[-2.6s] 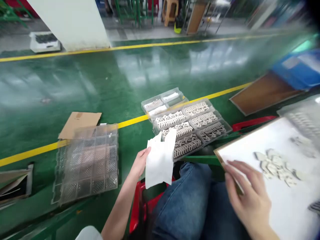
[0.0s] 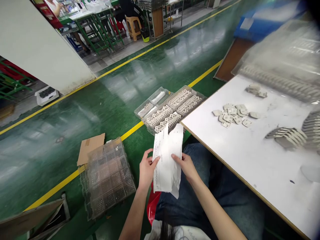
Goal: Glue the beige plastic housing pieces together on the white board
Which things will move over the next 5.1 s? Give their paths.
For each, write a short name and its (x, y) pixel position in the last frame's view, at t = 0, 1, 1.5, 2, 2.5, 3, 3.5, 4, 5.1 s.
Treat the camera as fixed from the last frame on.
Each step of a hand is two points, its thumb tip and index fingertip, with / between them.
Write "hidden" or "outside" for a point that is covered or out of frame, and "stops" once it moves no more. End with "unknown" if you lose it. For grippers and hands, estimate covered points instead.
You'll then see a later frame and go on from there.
white paper sheet: (167, 161) (167, 165) (168, 167) (170, 174) (169, 170) (161, 168) (151, 165) (140, 142) (175, 133)
left hand: (160, 156)/(154, 150) (165, 160)/(163, 162) (162, 154)/(163, 162) (157, 146)/(161, 152) (161, 157)/(158, 169) (155, 164)/(156, 168) (137, 162)/(139, 163) (134, 150)/(135, 150) (169, 138)/(168, 138)
right hand: (171, 154)/(170, 156) (172, 157)/(175, 165) (172, 157)/(173, 164) unknown

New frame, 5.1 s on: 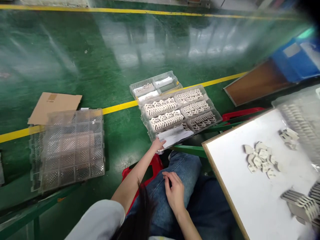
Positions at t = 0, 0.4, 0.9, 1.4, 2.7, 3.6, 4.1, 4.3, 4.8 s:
left hand: (164, 139)/(162, 137) (171, 141)/(172, 136) (169, 145)/(171, 139) (164, 142)/(165, 137) (166, 148)/(167, 141) (171, 142)/(172, 138) (173, 144)/(175, 137) (173, 143)/(175, 137) (174, 140)/(176, 133)

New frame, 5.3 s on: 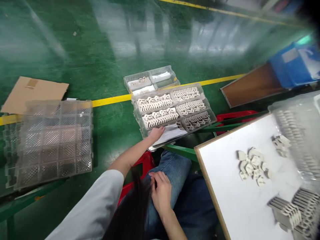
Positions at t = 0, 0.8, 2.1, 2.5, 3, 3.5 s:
left hand: (164, 134)/(164, 129) (164, 128)/(163, 126) (171, 134)/(172, 129) (167, 142)/(170, 135) (166, 142)/(169, 135) (164, 139)/(166, 130)

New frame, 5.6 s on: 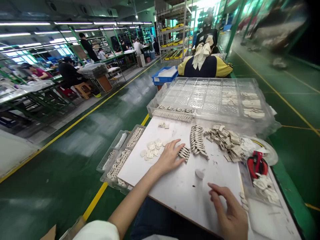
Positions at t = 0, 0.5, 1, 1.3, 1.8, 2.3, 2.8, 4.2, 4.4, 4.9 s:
white glue bottle: (199, 174) (202, 174) (202, 173) (209, 177) (219, 178) (222, 176) (217, 177) (210, 176) stops
beige plastic housing piece: hidden (179, 154) (182, 154) (183, 176) (185, 189) (184, 175) (185, 174) (187, 177) stops
left hand: (185, 159)/(186, 146) (176, 151)/(176, 150) (180, 154)/(183, 155) (180, 170)/(181, 170) (183, 195)/(185, 185) (183, 172)/(189, 172) (182, 169)/(190, 172) (184, 172)/(191, 176) stops
right hand: (212, 194)/(208, 188) (201, 175)/(208, 170) (199, 174)/(201, 173) (207, 177)/(208, 178) (224, 171)/(218, 179) (222, 168)/(223, 185) (214, 167)/(218, 185) (209, 168)/(214, 185) stops

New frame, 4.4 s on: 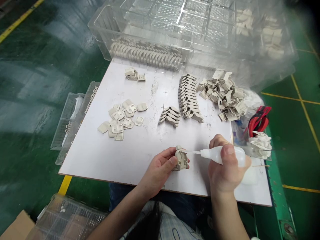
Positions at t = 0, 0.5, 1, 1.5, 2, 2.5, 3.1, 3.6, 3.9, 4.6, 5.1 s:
white glue bottle: (222, 155) (221, 155) (222, 158) (221, 161) (225, 159) (232, 140) (196, 133) stops
beige plastic housing piece: (182, 159) (181, 159) (181, 157) (181, 157) (180, 156) (180, 157) (137, 187) (110, 186) (112, 187) (173, 170) (172, 170)
flat beige plastic cover: (138, 121) (138, 121) (138, 121) (138, 121) (138, 121) (138, 121) (138, 121) (137, 125) (136, 165) (186, 165) (186, 165)
thin metal needle: (268, 150) (268, 150) (268, 150) (268, 150) (268, 150) (268, 150) hidden hidden hidden (279, 157) (212, 159)
left hand: (179, 156)/(185, 153) (179, 155)/(185, 152) (179, 155)/(186, 151) (179, 155)/(187, 152) (178, 154)/(186, 151) (178, 153)/(185, 151) (129, 194)/(151, 173) (94, 194)/(121, 170) (99, 194)/(129, 173) (165, 165)/(180, 161) (166, 163)/(181, 161)
right hand: (224, 144)/(223, 165) (224, 144)/(223, 166) (223, 147)/(223, 168) (221, 150)/(223, 171) (225, 148)/(228, 170) (244, 138)/(223, 149) (191, 146)/(196, 138) (139, 129)/(137, 124) (128, 163)/(140, 166) (287, 144)/(281, 154) (254, 150)/(243, 157)

